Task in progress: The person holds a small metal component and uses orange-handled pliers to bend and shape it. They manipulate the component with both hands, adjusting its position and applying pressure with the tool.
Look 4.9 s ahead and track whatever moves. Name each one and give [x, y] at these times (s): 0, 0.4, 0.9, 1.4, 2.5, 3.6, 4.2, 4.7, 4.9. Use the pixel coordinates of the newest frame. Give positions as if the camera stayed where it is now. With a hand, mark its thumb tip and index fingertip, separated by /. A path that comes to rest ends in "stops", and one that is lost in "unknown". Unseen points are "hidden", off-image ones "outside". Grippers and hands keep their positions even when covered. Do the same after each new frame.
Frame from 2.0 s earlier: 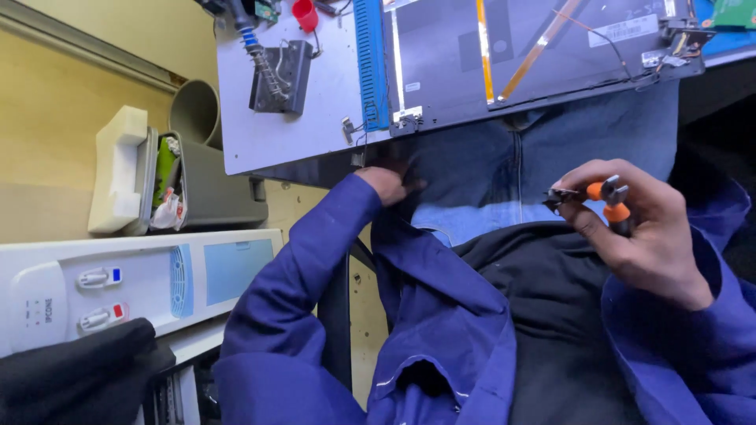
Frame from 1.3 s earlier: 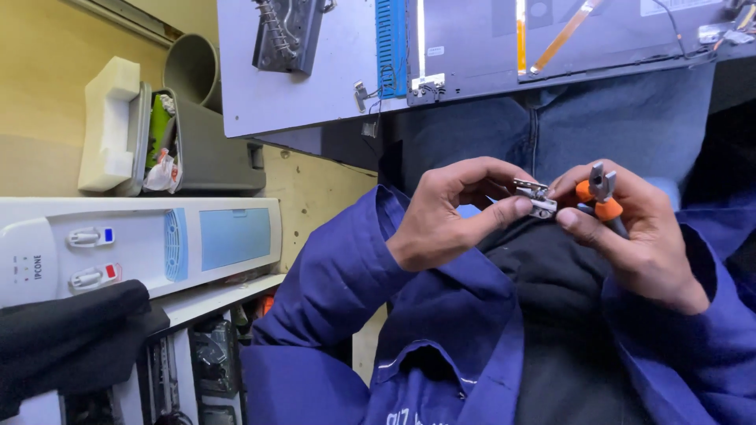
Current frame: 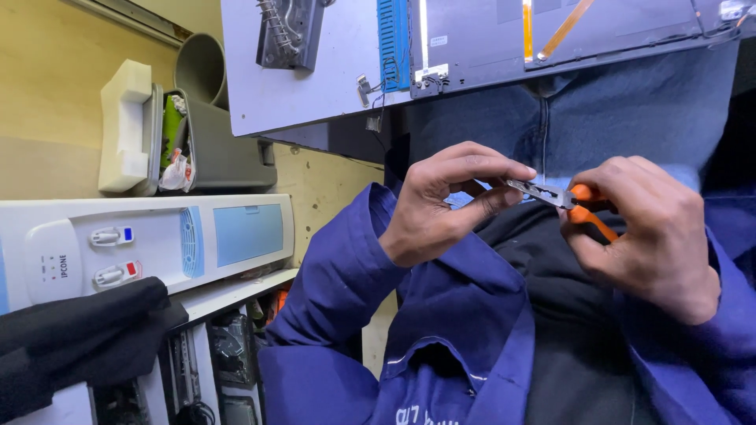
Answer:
orange-handled pliers: [573, 203] [571, 202] [572, 201] [574, 200] [524, 220] [520, 214] [518, 215] [524, 219] [523, 220]
small metal hinge: [523, 188] [522, 188] [518, 193] [518, 192] [489, 205] [490, 197] [491, 202] stops
left hand: [519, 195]/[529, 173] [518, 196]/[528, 175] [510, 189]/[527, 178] [512, 189]/[527, 180] [499, 218]/[502, 197] [497, 198]/[501, 189] [498, 196]/[490, 199] [493, 198]/[494, 201] [492, 197]/[494, 201]
right hand: [578, 207]/[581, 201] [578, 205]/[580, 198] [585, 201]/[582, 193] [586, 197]/[586, 188] [526, 233]/[518, 218] [523, 228]/[523, 223] [523, 226]/[523, 224] [527, 234]/[527, 227] [527, 236]/[527, 226]

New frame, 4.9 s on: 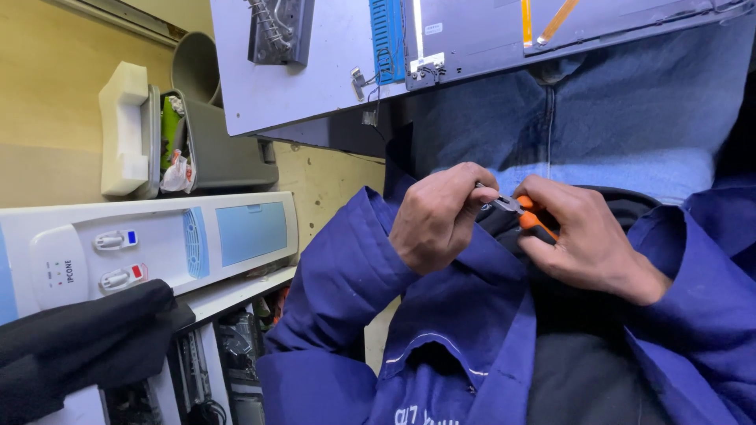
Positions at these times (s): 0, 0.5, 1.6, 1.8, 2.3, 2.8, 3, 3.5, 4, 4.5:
orange-handled pliers: [523, 213] [517, 210] [604, 247] [567, 240] [543, 215] [538, 218] [535, 219] [535, 221] [540, 219] [540, 213]
small metal hinge: [487, 198] [483, 197] [681, 225] [509, 196] [513, 199] [519, 205] [519, 206] [516, 200] [507, 194] [500, 184]
left hand: [489, 191]/[492, 195] [484, 191]/[495, 191] [713, 211]/[647, 211] [504, 180]/[507, 189] [504, 170]/[520, 186] [526, 183]/[533, 192] [528, 187]/[532, 197] [532, 200]/[532, 202] [534, 197]/[541, 199] [525, 185]/[531, 188]
right hand: [528, 229]/[527, 219] [523, 230]/[524, 219] [596, 255]/[590, 245] [553, 246]/[564, 243] [534, 224]/[538, 221] [534, 230]/[530, 220] [535, 230]/[528, 223] [540, 235]/[526, 224] [545, 233]/[531, 224] [536, 229]/[525, 218]

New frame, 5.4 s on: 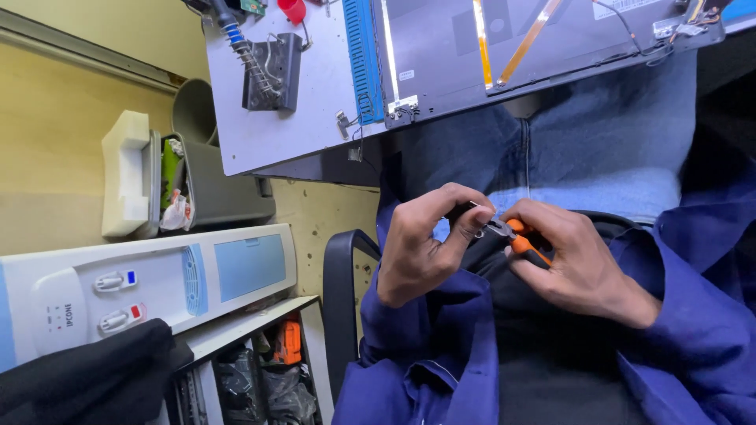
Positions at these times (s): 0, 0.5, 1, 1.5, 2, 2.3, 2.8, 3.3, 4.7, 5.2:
orange-handled pliers: [515, 236] [510, 241] [514, 242] [514, 242] [518, 242] [519, 242] [522, 242] [531, 234] [537, 239] [537, 237]
small metal hinge: [480, 221] [482, 228] [480, 227] [481, 228] [481, 228] [484, 231] [486, 230] [503, 219] stops
left hand: [488, 211]/[488, 214] [486, 224]/[486, 220] [485, 225]/[487, 219] [493, 230]/[491, 224] [495, 232]/[495, 225] [495, 232]/[496, 229] [498, 231]/[498, 226] [507, 219]/[512, 217] [503, 226]/[514, 217] [500, 224]/[511, 214]
right hand: [513, 252]/[506, 239] [500, 248]/[507, 245] [505, 250]/[510, 247] [509, 252]/[512, 245] [512, 252]/[516, 244] [513, 253]/[516, 245] [524, 251]/[522, 241] [530, 241]/[539, 241] [528, 246]/[538, 247] [533, 246]/[543, 243]

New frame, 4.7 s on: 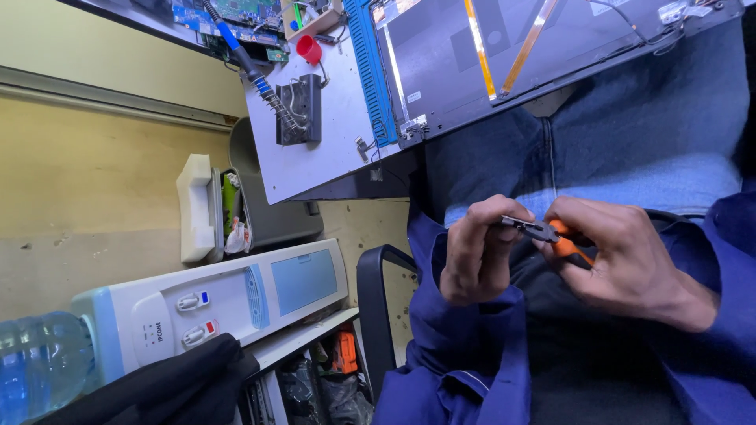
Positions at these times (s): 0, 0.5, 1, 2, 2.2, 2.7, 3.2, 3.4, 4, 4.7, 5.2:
small metal hinge: [512, 222] [508, 221] [502, 221] [490, 236] [490, 235] [493, 228] [502, 228] [495, 233] [493, 239] [494, 225] [495, 230]
left hand: [509, 228]/[522, 218] [507, 226]/[519, 215] [501, 229]/[516, 208] [496, 243]/[497, 243] [496, 239]/[492, 231] [496, 227]/[482, 237] [494, 224]/[482, 242] [479, 238]/[493, 233] [481, 250]/[503, 223] [485, 241]/[504, 216] [484, 243]/[506, 218]
right hand: [549, 244]/[561, 245] [556, 244]/[566, 240] [555, 242]/[564, 237] [534, 253]/[564, 257] [534, 249]/[569, 254] [536, 242]/[566, 251] [570, 232]/[579, 233] [550, 243]/[565, 242] [551, 252]/[565, 241] [552, 242]/[565, 236] [556, 248]/[559, 240]

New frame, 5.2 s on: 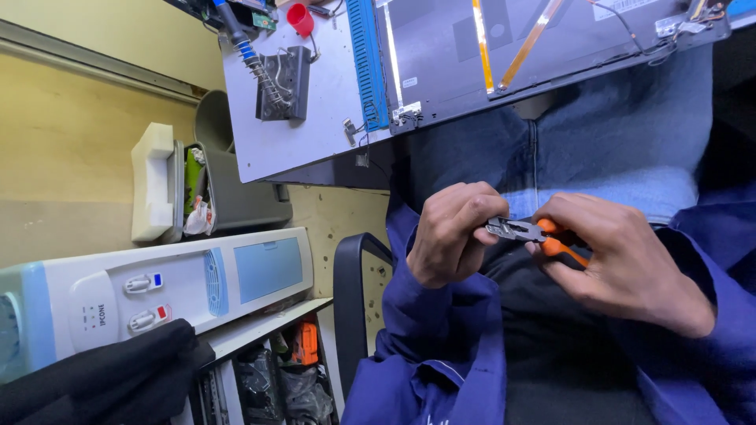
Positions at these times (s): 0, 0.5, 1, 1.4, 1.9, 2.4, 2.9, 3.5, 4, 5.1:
orange-handled pliers: [547, 236] [546, 238] [538, 232] [535, 234] [539, 231] [540, 231] [542, 231] [543, 231] [542, 228] [575, 174]
small metal hinge: [497, 227] [498, 231] [492, 215] [493, 212] [494, 213] [495, 212] [496, 213] [500, 209] [503, 205] [481, 131]
left hand: [489, 239]/[505, 216] [486, 239]/[506, 216] [493, 219]/[503, 210] [492, 215]/[505, 208] [493, 217]/[507, 209] [494, 216]/[508, 208] [496, 217]/[507, 210] [499, 211]/[514, 203] [500, 201]/[514, 208] [464, 117]/[490, 131]
right hand: [543, 249]/[547, 242] [546, 248]/[552, 242] [527, 244]/[545, 245] [524, 249]/[536, 247] [522, 245]/[540, 241] [524, 244]/[542, 241] [523, 242]/[540, 241] [528, 240]/[552, 243] [528, 236]/[556, 242] [551, 193]/[532, 180]

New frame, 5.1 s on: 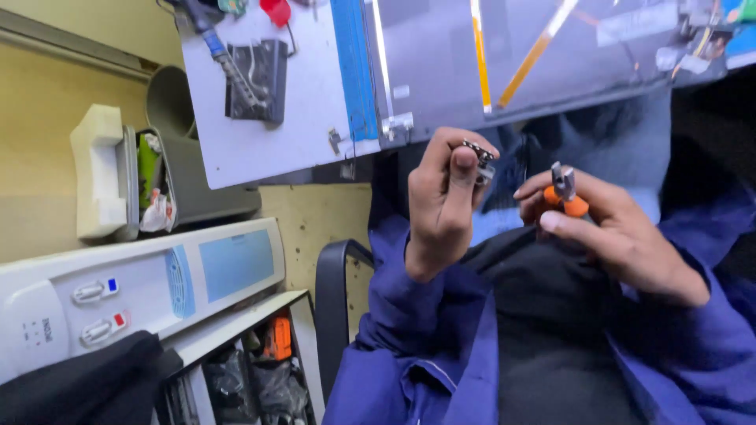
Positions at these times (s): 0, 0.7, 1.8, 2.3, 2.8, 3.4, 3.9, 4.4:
orange-handled pliers: [566, 198] [512, 131] [548, 156] [549, 146] [553, 158] [550, 154] [560, 164] [599, 121]
small metal hinge: [482, 162] [487, 55] [497, 52] [487, 45] [488, 47] [490, 48] [484, 41] [466, 43]
left hand: [467, 149]/[490, 159] [475, 36]/[485, 68] [484, 37]/[501, 61] [473, 37]/[492, 48] [477, 41]/[489, 51] [479, 42]/[492, 51] [468, 38]/[492, 43] [452, 34]/[481, 40]
right hand: [542, 217]/[522, 200] [503, 136]/[476, 168] [535, 161]/[512, 167] [537, 153]/[517, 179] [544, 163]/[523, 178] [543, 158]/[519, 169] [550, 167]/[535, 176] [575, 139]/[590, 104]

